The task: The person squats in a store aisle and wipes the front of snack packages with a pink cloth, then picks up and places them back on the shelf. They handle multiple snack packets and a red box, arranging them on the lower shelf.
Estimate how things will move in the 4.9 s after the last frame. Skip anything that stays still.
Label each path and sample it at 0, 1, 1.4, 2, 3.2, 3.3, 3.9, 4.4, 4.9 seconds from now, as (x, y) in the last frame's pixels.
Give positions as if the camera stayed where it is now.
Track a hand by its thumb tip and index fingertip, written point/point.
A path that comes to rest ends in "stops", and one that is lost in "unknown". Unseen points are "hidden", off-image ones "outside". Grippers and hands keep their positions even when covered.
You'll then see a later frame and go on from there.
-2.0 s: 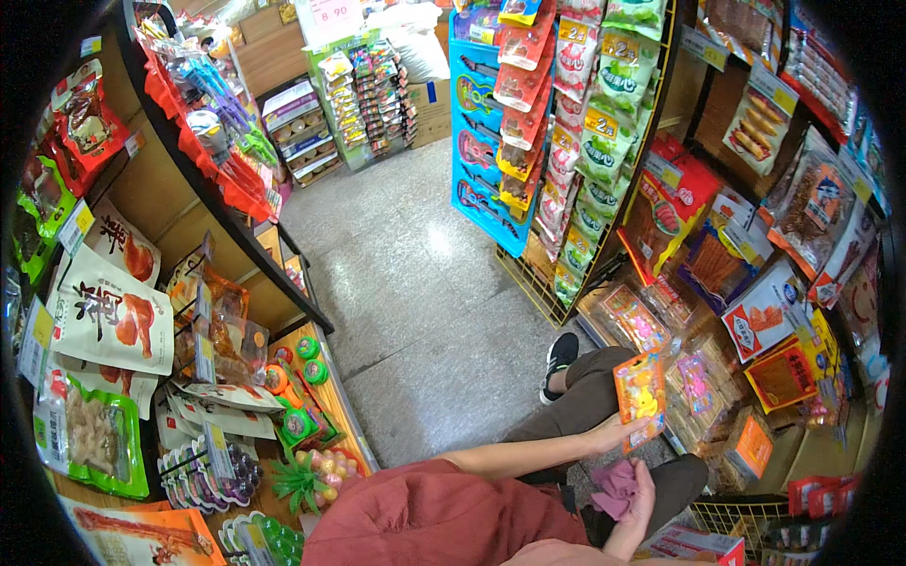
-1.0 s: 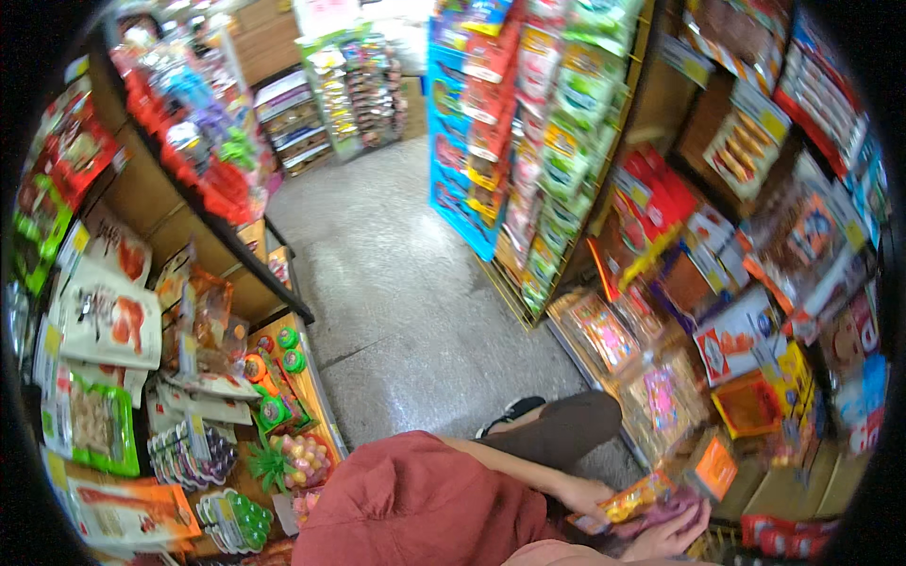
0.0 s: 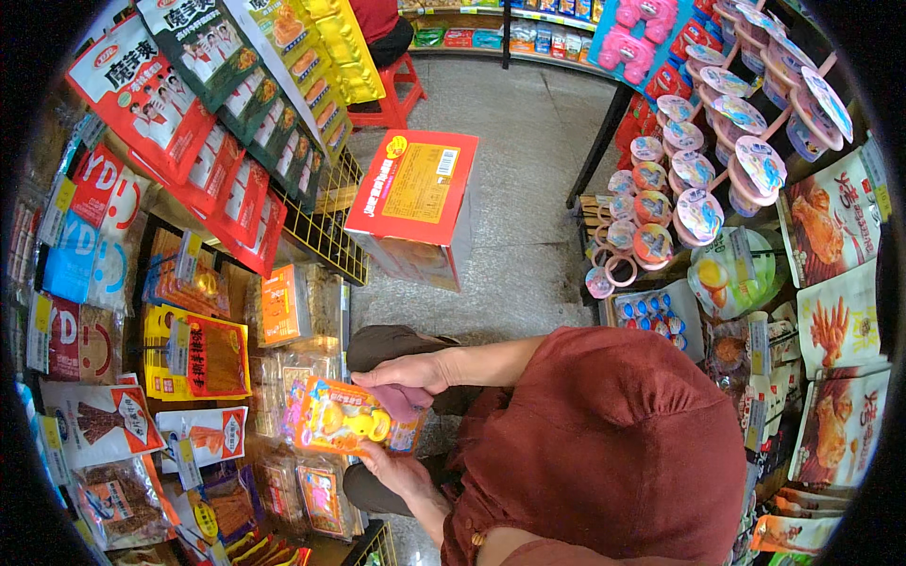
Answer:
orange snack packet with yellow duck: (360, 420) (342, 403) (321, 463) outside outside outside outside outside outside
pink cloth: (399, 398) (430, 405) (458, 363) (527, 316) (350, 240) (332, 233) hidden hidden hidden
left hand: (359, 444)/(352, 423) (345, 425)/(336, 403) (330, 480)/(320, 463) outside outside outside outside outside outside
right hand: (356, 378)/(375, 415) (397, 404)/(403, 408) (430, 365)/(446, 370) (497, 307)/(494, 303) (379, 362)/(382, 355) (379, 364)/(381, 355) (378, 437)/(372, 428) (389, 509)/(376, 499) (294, 466)/(278, 453)

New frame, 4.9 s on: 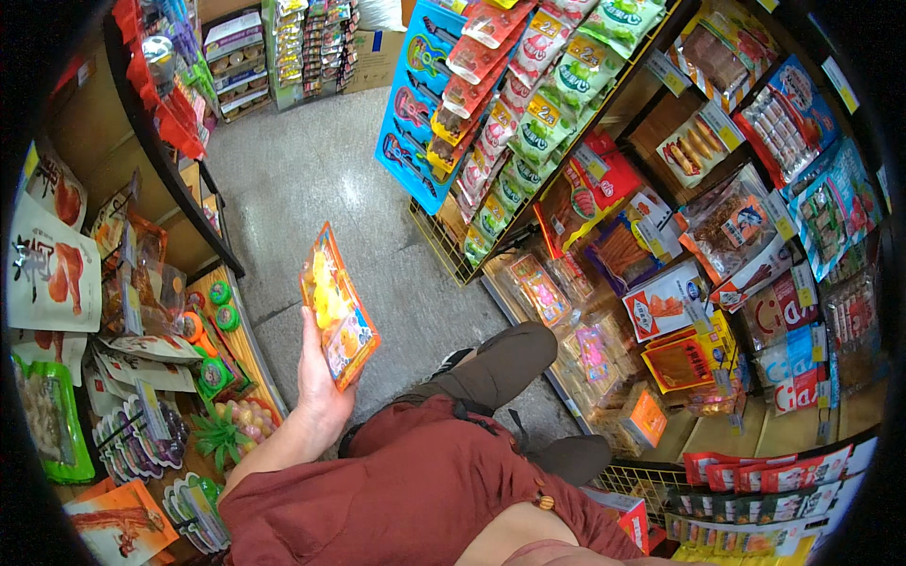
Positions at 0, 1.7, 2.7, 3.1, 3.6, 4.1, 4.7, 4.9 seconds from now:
orange snack packet with yellow duck: (337, 306) (618, 354) (686, 422) (726, 399) (713, 419) (702, 431) (704, 428) (719, 408)
pink cloth: hidden (612, 426) (596, 481) stops
left hand: (302, 306)/(335, 324) (611, 358)/(613, 363) (709, 414)/(708, 408) (723, 414)/(726, 411) (732, 411)/(735, 413) (729, 409)/(732, 409) (729, 408)/(730, 407) (726, 403)/(733, 388)
right hand: (666, 421)/(669, 409) (623, 396)/(617, 391) (605, 478)/(606, 481) (610, 474)/(608, 477) stops

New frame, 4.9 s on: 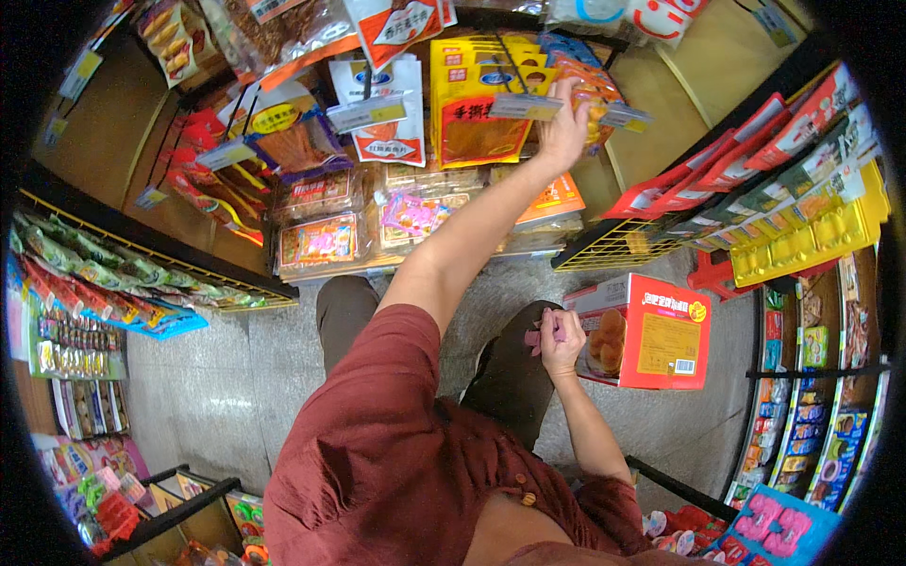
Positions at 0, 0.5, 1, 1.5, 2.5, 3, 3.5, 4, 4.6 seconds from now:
orange snack packet with pink figure: (319, 242) (319, 242) (319, 242) (319, 242) (319, 242) (319, 242) (317, 240) (315, 240) (447, 285)
pink cloth: (542, 335) (541, 329) (533, 327) (525, 321) (524, 315) (524, 323) (519, 321) (516, 316) (467, 309)
left hand: (589, 103)/(575, 80) (428, 264)/(429, 265) (434, 237)/(439, 244) (432, 238)/(432, 246) (339, 245)/(345, 244) (367, 256)/(361, 254) (346, 228)/(332, 258) (343, 234)/(338, 248) (441, 315)/(440, 294)
right hand: (548, 312)/(553, 317) (545, 306)/(551, 312) (535, 303)/(541, 310) (527, 297)/(534, 305) (523, 297)/(531, 305) (528, 298)/(534, 303) (524, 294)/(532, 301) (521, 290)/(525, 295) (465, 294)/(466, 292)

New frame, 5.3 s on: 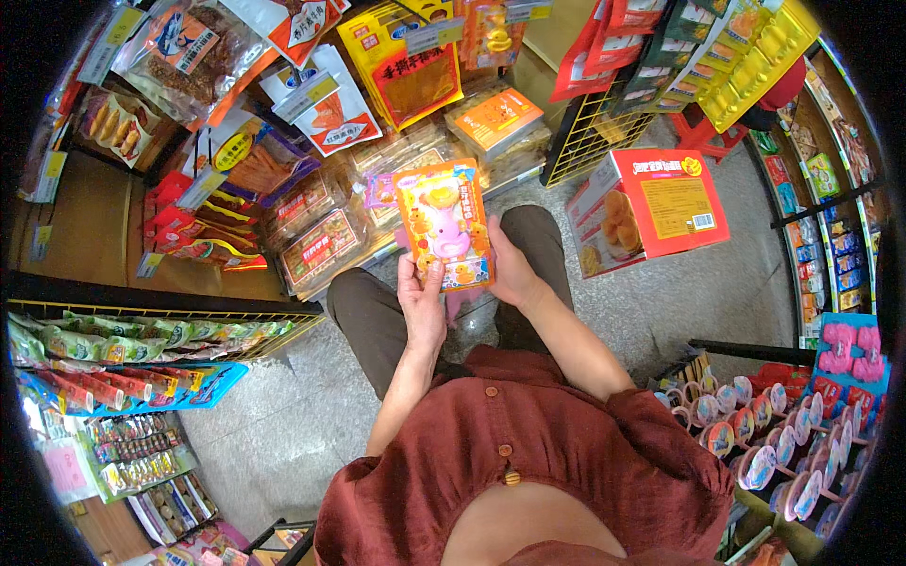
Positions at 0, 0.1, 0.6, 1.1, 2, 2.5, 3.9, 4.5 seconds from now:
orange snack packet with pink figure: (446, 228) (439, 229) (444, 246) (459, 182) (515, 47) (517, 52) (483, 26) (483, 26)
pink snack packet: (385, 188) (385, 188) (385, 188) (385, 188) (385, 188) (385, 188) (397, 190) (476, 208)
pink cloth: (466, 297) (471, 297) (499, 293) (530, 242) (543, 227) (541, 226) (535, 226) (470, 261)
left hand: (439, 261)/(433, 251) (434, 262)/(427, 254) (416, 209)/(419, 201) (441, 134)/(446, 133) (495, 22)/(496, 19) (498, 11)/(497, 12) (415, 204)/(418, 207) (456, 265)/(464, 264)
right hand: (490, 218)/(450, 222) (483, 241)/(454, 244) (474, 286)/(469, 282) (510, 235)/(519, 223) (539, 210)/(546, 206) (538, 209)/(544, 205) (531, 207)/(540, 203) (465, 265)/(459, 245)

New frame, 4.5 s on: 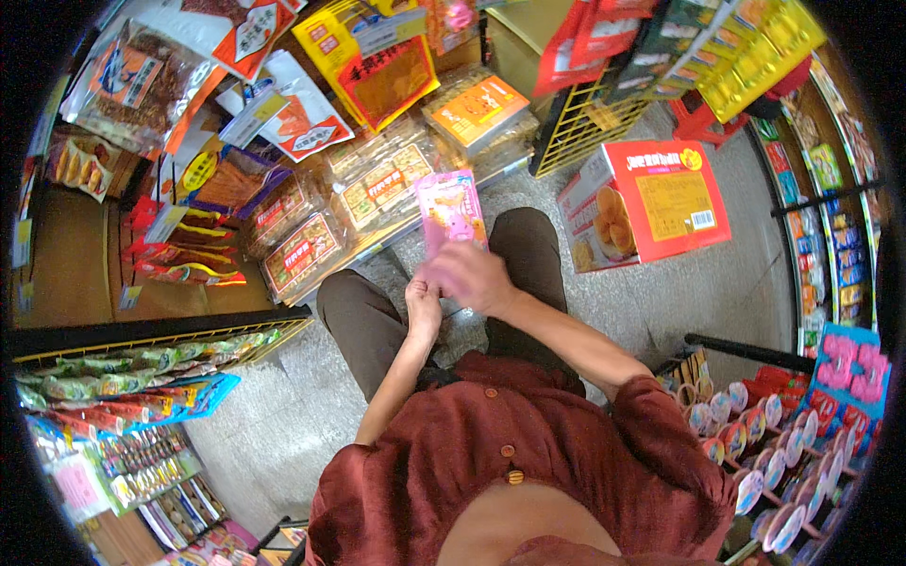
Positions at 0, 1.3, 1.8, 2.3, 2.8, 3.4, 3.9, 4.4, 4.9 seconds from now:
pink snack packet: (452, 219) (457, 245) (469, 129) (487, 37) (494, 33) (471, 16) (461, 11) stops
pink cloth: (447, 276) (492, 305) (536, 248) (538, 242) (531, 240) (530, 240) (525, 232) (537, 239) (539, 298)
left hand: (437, 273)/(445, 272) (406, 203)/(418, 197) (453, 82)/(454, 84) (467, 11)/(468, 5) (455, 6)/outside outside (460, 237)/(454, 240) (457, 327)/(448, 319) (478, 374)/(477, 362)
right hand: (442, 279)/(433, 260) (476, 286)/(475, 283) (527, 231)/(537, 228) (533, 220)/(541, 223) (526, 221)/(537, 228) (520, 222)/(533, 226) (513, 224)/(525, 226) (526, 235)/(541, 242) (527, 284)/(544, 287)

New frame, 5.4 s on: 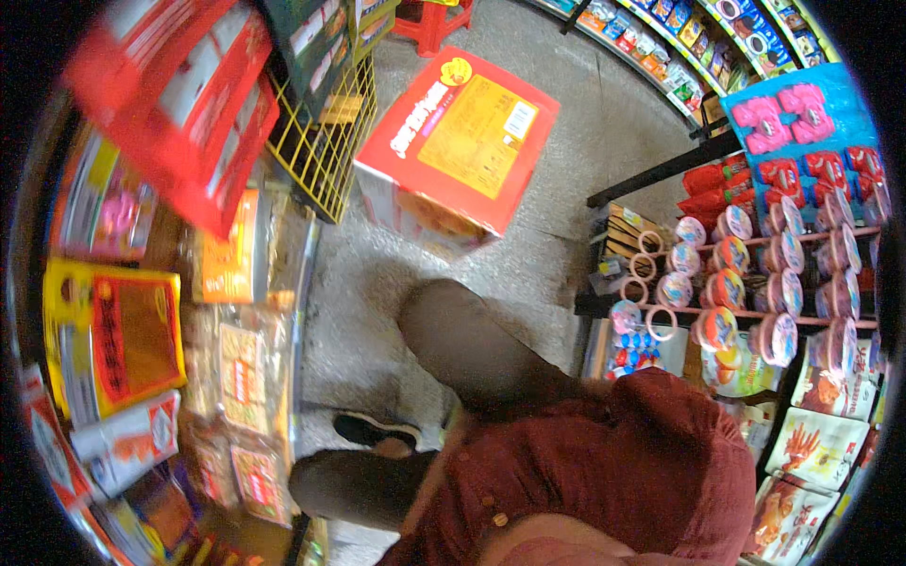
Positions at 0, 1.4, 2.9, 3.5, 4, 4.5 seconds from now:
pink cloth: hidden hidden (553, 160) (564, 247) (554, 211) (555, 186)
large red cardboard box: (454, 153) (454, 153) (447, 154) (441, 208) (440, 207) (446, 201)
left hand: (465, 414)/(461, 400) outside (444, 199)/(417, 196) (289, 240)/(299, 243) (200, 274)/(211, 258) (204, 284)/(219, 277)
right hand: (549, 375)/(561, 384) (553, 405)/(555, 412) (548, 123)/(539, 104) (568, 232)/(559, 226) (557, 205)/(550, 204) (558, 184)/(553, 181)

